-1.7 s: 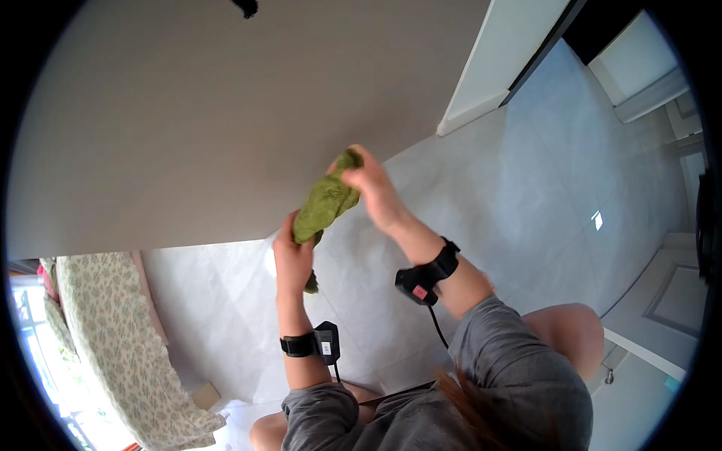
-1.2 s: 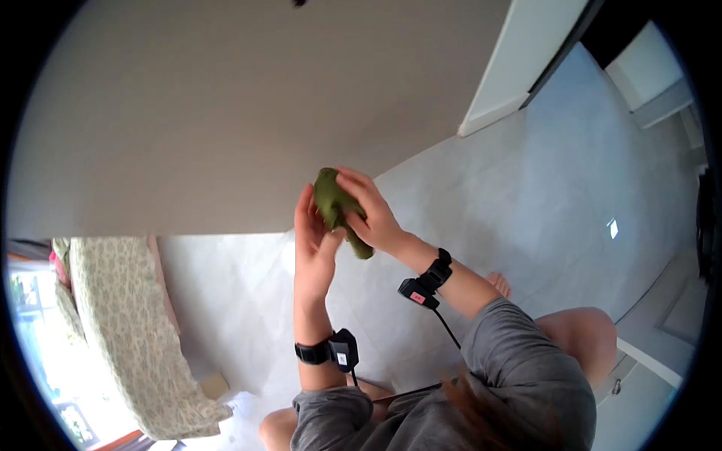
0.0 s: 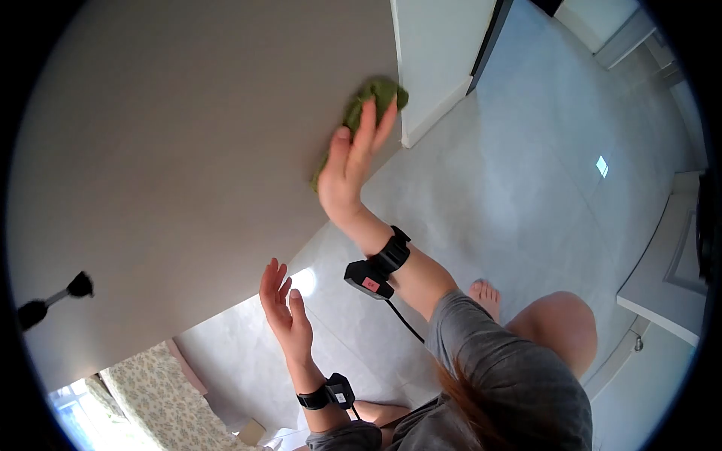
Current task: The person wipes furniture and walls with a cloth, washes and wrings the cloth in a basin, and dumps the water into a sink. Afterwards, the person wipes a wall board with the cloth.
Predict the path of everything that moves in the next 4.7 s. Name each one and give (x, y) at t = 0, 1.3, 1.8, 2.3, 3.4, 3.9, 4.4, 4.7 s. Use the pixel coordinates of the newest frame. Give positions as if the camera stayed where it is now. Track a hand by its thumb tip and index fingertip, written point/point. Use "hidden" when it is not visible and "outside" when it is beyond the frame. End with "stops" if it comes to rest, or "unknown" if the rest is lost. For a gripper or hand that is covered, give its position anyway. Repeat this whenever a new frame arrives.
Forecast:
green cloth: (372, 104) hidden (119, 272) (369, 201) (389, 179) (417, 128) (446, 108) (424, 150)
left hand: (293, 286)/(269, 264) (117, 335)/(88, 326) (127, 348)/(101, 342) (252, 285)/(234, 268) (323, 258)/(318, 241) (356, 226)/(353, 211) (351, 223)/(350, 207) (352, 217)/(352, 202)

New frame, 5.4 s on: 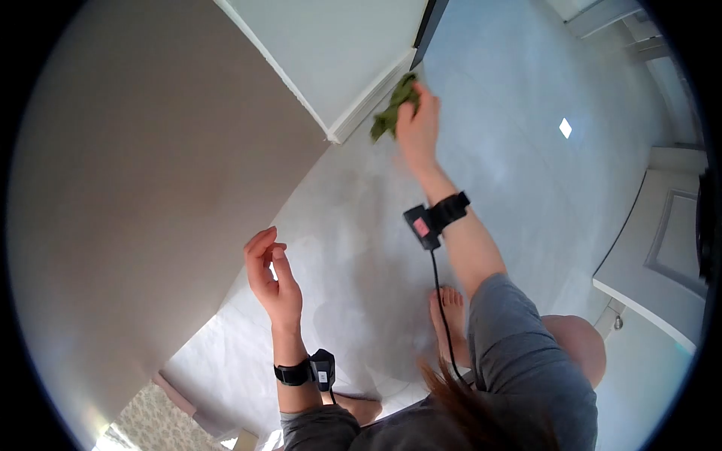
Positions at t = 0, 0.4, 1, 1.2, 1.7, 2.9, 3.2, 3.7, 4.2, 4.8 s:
green cloth: (395, 106) (365, 101) (315, 156) (339, 150) (347, 120) (340, 129) (273, 223) (221, 346) (293, 360) (280, 235)
left hand: (276, 247)/(273, 229) (311, 211)/(309, 195) (303, 218)/(303, 205) (283, 224)/(283, 210) (277, 240)/(278, 229) (251, 304)/(243, 292) (223, 330)/(217, 322) (202, 371)/(194, 366) (200, 356)/(193, 349) (212, 315)/(206, 306)
right hand: (405, 100)/(414, 78) (361, 118)/(361, 96) (320, 180)/(317, 164) (357, 132)/(355, 123) (345, 142)/(346, 121) (337, 116)/(336, 112) (263, 226)/(283, 202) (232, 354)/(221, 344) (286, 359)/(279, 360) (286, 236)/(275, 224)

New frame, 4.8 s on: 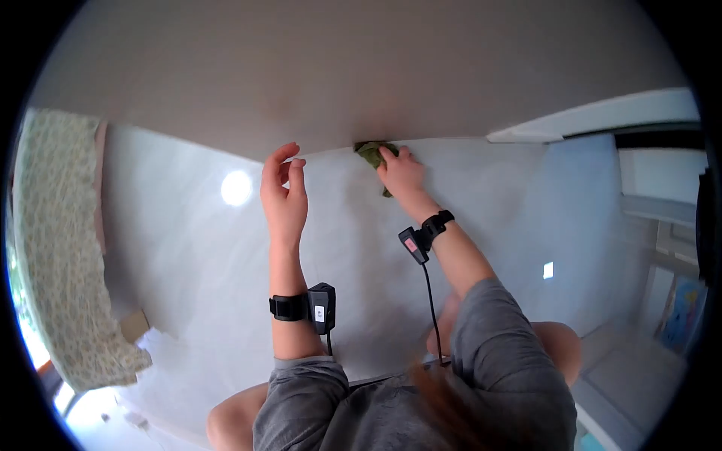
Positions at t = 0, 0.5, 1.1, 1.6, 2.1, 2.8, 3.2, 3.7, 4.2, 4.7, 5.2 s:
green cloth: (376, 157) (493, 192) (437, 166) (524, 180) (465, 181) (315, 207) (292, 200) (169, 271) (60, 366) hidden hidden
left hand: (295, 158)/(293, 145) (327, 190)/(330, 179) (356, 202)/(360, 194) (353, 207)/(358, 197) (354, 195)/(359, 183) (284, 193)/(286, 188) (273, 195)/(277, 194) (149, 269)/(158, 261) (81, 396)/(83, 389) unknown
right hand: (380, 162)/(380, 146) (481, 189)/(492, 183) (429, 184)/(434, 164) (522, 178)/(530, 176) (457, 191)/(463, 179) (310, 196)/(302, 187) (290, 189)/(282, 179) (164, 258)/(171, 233) unknown

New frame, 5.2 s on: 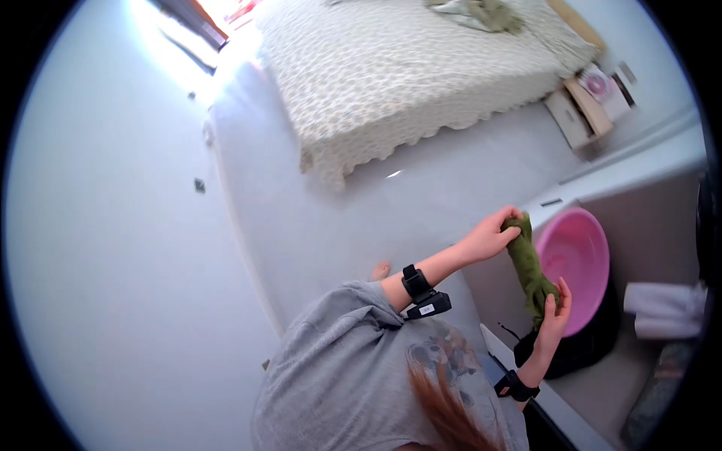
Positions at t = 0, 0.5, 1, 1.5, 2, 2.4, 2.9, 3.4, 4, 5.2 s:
green cloth: (529, 268) (582, 299) (550, 274) (554, 268) (553, 273) (559, 277) (551, 268) (549, 273) (586, 291) (582, 296)
left hand: (514, 230)/(518, 224) (586, 275)/(591, 268) (541, 273)/(551, 260) (567, 254)/(553, 239) (566, 254)/(559, 254) (557, 269)/(555, 249) (558, 244)/(546, 242) (563, 255)/(556, 258) (577, 279)/(580, 273) (583, 286)/(593, 284)
right hand: (548, 291)/(556, 275) (588, 319)/(592, 314) (551, 281)/(564, 274) (563, 260)/(562, 256) (571, 269)/(561, 271) (565, 280)/(579, 277) (566, 263)/(564, 259) (566, 269)/(559, 268) (586, 301)/(591, 309) (589, 306)/(583, 298)

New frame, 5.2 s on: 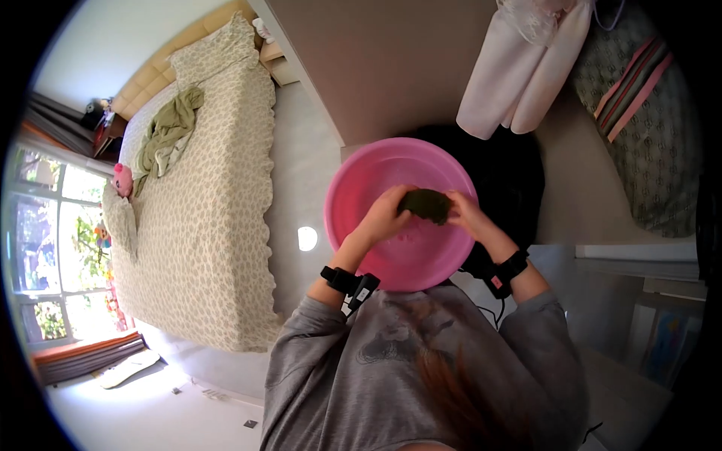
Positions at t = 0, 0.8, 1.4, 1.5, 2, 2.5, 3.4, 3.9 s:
green cloth: (425, 205) (410, 208) (413, 205) (412, 205) (409, 222) (419, 223) (403, 238) (399, 217)
left hand: (407, 211)/(414, 189) (403, 187)/(397, 187) (413, 190)/(408, 192) (405, 186)/(404, 193) (405, 195)/(415, 201) (429, 226)/(421, 212) (410, 206)/(419, 210) (384, 188)/(390, 186)
right hand: (446, 190)/(436, 192) (413, 185)/(400, 192) (415, 184)/(409, 191) (415, 178)/(410, 184) (402, 196)/(408, 201) (411, 186)/(402, 200) (392, 238)/(408, 244) (411, 219)/(405, 219)

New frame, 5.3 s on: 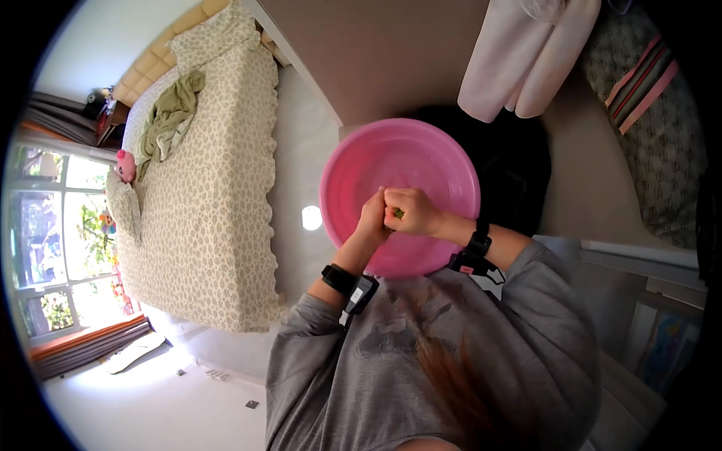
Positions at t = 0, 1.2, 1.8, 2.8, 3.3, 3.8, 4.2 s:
green cloth: (396, 213) (383, 199) (335, 215) (482, 329) (586, 282) (622, 213) (609, 137)
pink plastic basin: (400, 197) (400, 197) (400, 199) (550, 340) (612, 300) (645, 215) (629, 133)
left hand: (381, 183)/(393, 189) (370, 173)/(376, 177) (329, 178)/(322, 174) (512, 302)/(507, 284) (607, 262)/(599, 248) (633, 187)/(621, 178) (612, 105)/(595, 101)
right hand: (387, 210)/(395, 207) (404, 191)/(405, 180) (466, 212)/(481, 199) (577, 361)/(587, 351) (622, 327)/(626, 320) (659, 232)/(660, 225) (643, 139)/(641, 133)

